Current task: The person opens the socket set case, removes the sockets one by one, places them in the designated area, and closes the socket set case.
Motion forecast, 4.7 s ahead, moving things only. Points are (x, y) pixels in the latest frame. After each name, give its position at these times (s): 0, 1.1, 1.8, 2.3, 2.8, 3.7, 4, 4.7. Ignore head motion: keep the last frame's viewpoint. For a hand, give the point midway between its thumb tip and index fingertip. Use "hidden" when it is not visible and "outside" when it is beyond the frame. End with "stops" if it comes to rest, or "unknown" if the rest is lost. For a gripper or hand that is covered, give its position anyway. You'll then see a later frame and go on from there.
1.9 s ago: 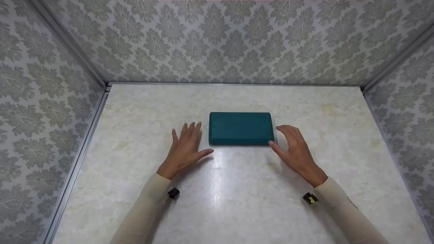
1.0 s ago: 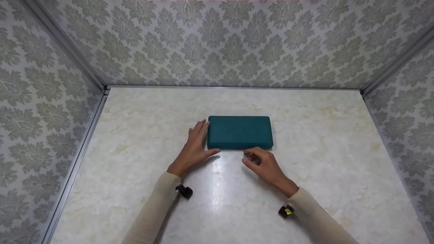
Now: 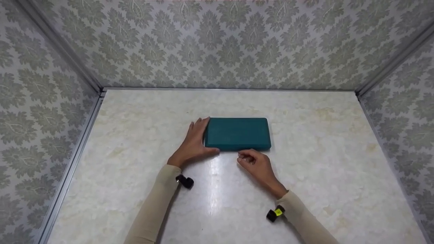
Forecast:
left hand: (211, 131) (209, 130) (209, 130) (208, 133) (208, 132) (207, 132) (209, 137) (209, 143)
right hand: (234, 155) (236, 146) (237, 146) (235, 153) (236, 155) (264, 141) (268, 137) (269, 113)

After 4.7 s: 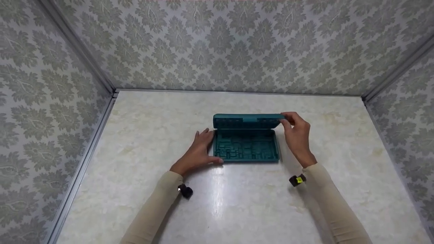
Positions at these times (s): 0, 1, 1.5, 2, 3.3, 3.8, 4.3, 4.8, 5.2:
right hand: (276, 116) (268, 112) (267, 114) (267, 118) (263, 111) stops

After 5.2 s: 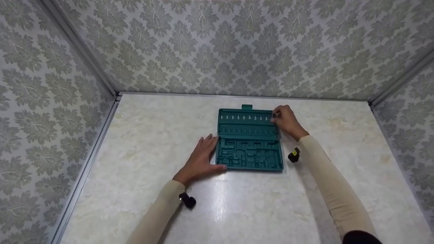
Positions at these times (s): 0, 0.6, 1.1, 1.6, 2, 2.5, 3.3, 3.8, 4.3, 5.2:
small metal bit socket: (273, 118) (274, 116) (274, 114) (286, 128) (288, 134) (288, 139) (287, 139) (286, 140) stops
right hand: (269, 116) (269, 116) (270, 114) (281, 127) (283, 133) (283, 138) (284, 135) (273, 125) (267, 119) (262, 117)

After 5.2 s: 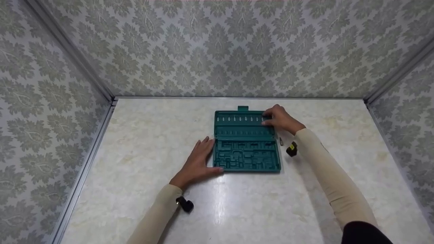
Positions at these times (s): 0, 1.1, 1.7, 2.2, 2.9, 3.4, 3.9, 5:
small metal bit socket: (263, 119) (263, 120) (265, 116) (278, 121) (294, 138) (288, 142) (288, 142) hidden
right hand: (258, 118) (259, 119) (261, 116) (273, 120) (289, 139) (283, 141) (284, 141) (271, 126)

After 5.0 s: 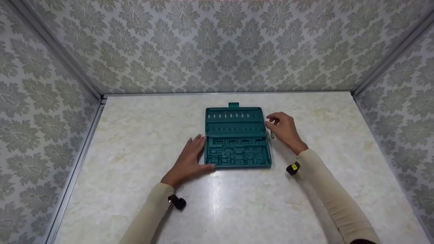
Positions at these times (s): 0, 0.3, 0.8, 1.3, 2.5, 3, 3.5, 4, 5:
small metal bit socket: (248, 115) (248, 115) (248, 115) (248, 115) (255, 108) (272, 115) (282, 127) (286, 135) (285, 135)
right hand: (262, 119) (254, 118) (245, 115) (244, 114) (251, 106) (268, 113) (277, 125) (281, 132) (280, 133)

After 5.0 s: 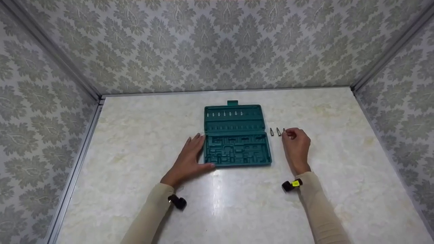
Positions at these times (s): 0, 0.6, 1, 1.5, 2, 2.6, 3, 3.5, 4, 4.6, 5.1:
right hand: (280, 131) (280, 131) (279, 130) (257, 121) (244, 118) (237, 114) stops

